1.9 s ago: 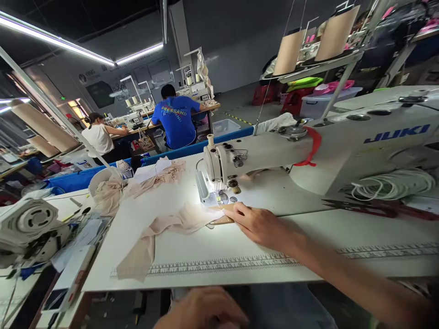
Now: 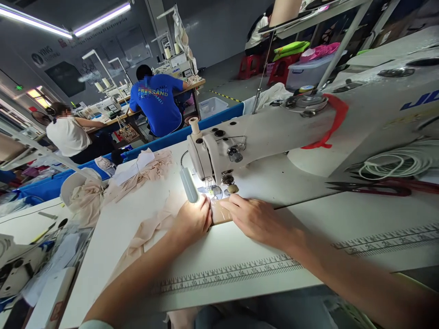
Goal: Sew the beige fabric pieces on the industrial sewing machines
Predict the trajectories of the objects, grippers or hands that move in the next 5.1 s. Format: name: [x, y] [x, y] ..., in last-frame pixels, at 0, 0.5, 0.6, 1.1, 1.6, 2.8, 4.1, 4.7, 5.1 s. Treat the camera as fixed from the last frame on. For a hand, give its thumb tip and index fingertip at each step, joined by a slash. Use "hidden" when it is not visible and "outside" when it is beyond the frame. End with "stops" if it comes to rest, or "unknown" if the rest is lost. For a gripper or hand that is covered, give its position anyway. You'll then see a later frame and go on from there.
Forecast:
beige sheer fabric piece: [151, 231] [151, 231] [151, 230] [151, 228] [152, 226] [142, 238] [153, 247] [174, 245] [162, 243]
left hand: [211, 210]/[213, 202] [211, 210]/[214, 201] [211, 210]/[214, 201] [210, 212]/[215, 202] [210, 211]/[215, 201] [161, 213]/[164, 207] [165, 221]/[162, 226] [194, 245]/[182, 221] [195, 245]/[198, 238]
right hand: [237, 210]/[223, 210] [237, 210]/[223, 209] [237, 210]/[224, 210] [226, 189]/[231, 194] [227, 183]/[235, 191] [218, 220]/[224, 228] [180, 219]/[177, 205] [202, 224]/[194, 221] [222, 233]/[219, 240]

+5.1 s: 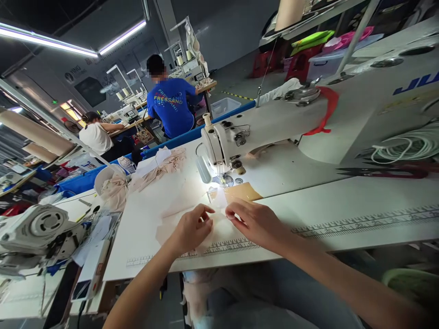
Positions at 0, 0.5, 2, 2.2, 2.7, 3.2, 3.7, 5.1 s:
beige sheer fabric piece: [182, 219] [197, 240] [188, 209] [185, 208] [181, 207] [184, 207] [189, 205] [170, 201]
left hand: [210, 222]/[213, 218] [203, 236]/[206, 230] [222, 216]/[225, 217] [215, 217]/[220, 219] [204, 212]/[212, 204] [226, 214]/[228, 218] [187, 195]/[187, 203] [172, 207]/[173, 204]
right hand: [234, 213]/[232, 218] [241, 216]/[239, 224] [237, 219]/[239, 226] [235, 225]/[234, 230] [237, 228]/[233, 235] [237, 217]/[238, 222] [247, 203]/[249, 208] [246, 195]/[245, 198]

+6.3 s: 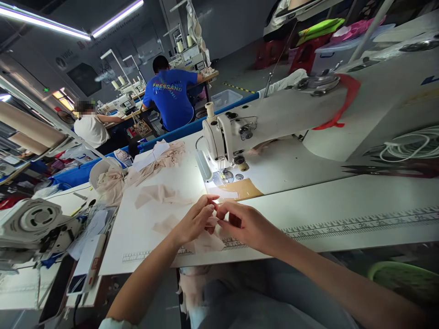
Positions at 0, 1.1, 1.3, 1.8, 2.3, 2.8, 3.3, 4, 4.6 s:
beige sheer fabric piece: [175, 218] [178, 213] [176, 206] [177, 205] [176, 200] [175, 201] [175, 200] [173, 196] [172, 198]
left hand: [216, 202]/[220, 201] [229, 217]/[226, 221] [219, 208]/[217, 214] [224, 191]/[220, 193] [222, 191]/[219, 193] [223, 191]/[220, 193] [226, 206]/[233, 198] [225, 194]/[226, 192] [226, 195]/[226, 192]
right hand: [218, 221]/[224, 223] [243, 210]/[237, 215] [246, 205]/[237, 202] [235, 203]/[235, 201] [242, 197]/[241, 201] [237, 198]/[233, 197] [235, 198]/[235, 201] [246, 188]/[239, 187] [243, 183]/[242, 187]

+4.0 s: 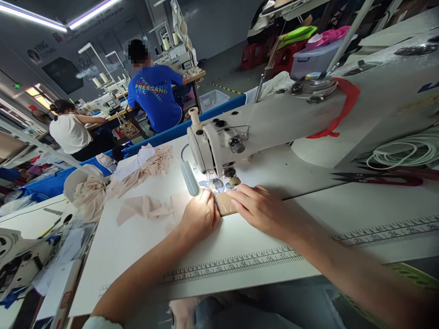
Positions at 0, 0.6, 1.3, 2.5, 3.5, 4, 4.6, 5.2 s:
beige sheer fabric piece: [158, 210] [158, 211] [152, 208] [128, 216] stops
beige sheer fabric piece: hidden hidden hidden hidden [190, 315] [189, 316] [175, 320] outside
left hand: [215, 205]/[216, 202] [215, 206]/[215, 202] [212, 202]/[215, 196] [149, 296]/[163, 286] [186, 311]/[187, 319] [187, 313]/[185, 321] outside outside
right hand: [236, 199]/[228, 197] [232, 194]/[231, 197] [231, 177]/[231, 186] [217, 309]/[211, 316] [193, 302]/[196, 308] [189, 304]/[194, 310] [190, 306]/[200, 309] [205, 301]/[216, 307]

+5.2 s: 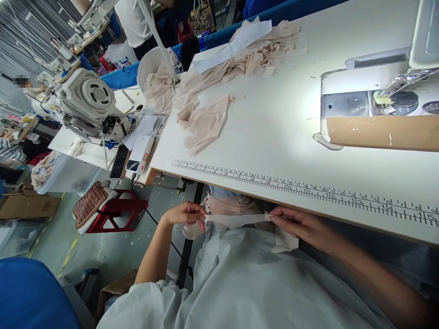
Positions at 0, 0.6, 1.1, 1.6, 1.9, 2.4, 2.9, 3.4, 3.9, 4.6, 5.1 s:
beige sheer fabric piece: [237, 220] [255, 232] [298, 219] [210, 135] [221, 52] [222, 136] [226, 133] [226, 132] [235, 129] [223, 135] [225, 132]
left hand: [209, 219]/[207, 222] [243, 239]/[234, 241] [278, 229]/[286, 221] [152, 26]/[156, 42] [188, 1]/outside [337, 145]/[358, 139] [389, 133]/[372, 136] unknown
right hand: [272, 215]/[270, 224] [282, 223]/[279, 230] [323, 208]/[311, 211] unknown

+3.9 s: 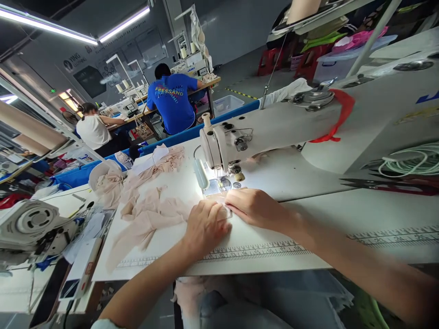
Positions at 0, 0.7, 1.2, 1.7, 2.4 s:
left hand: [224, 220]/[222, 208] [203, 196]/[210, 194] [215, 209]/[221, 206] [219, 209]/[225, 198] [218, 205]/[221, 193]
right hand: [230, 202]/[232, 210] [228, 197]/[227, 204] [232, 200]/[227, 202] [244, 200]/[230, 202] [245, 199]/[230, 199]

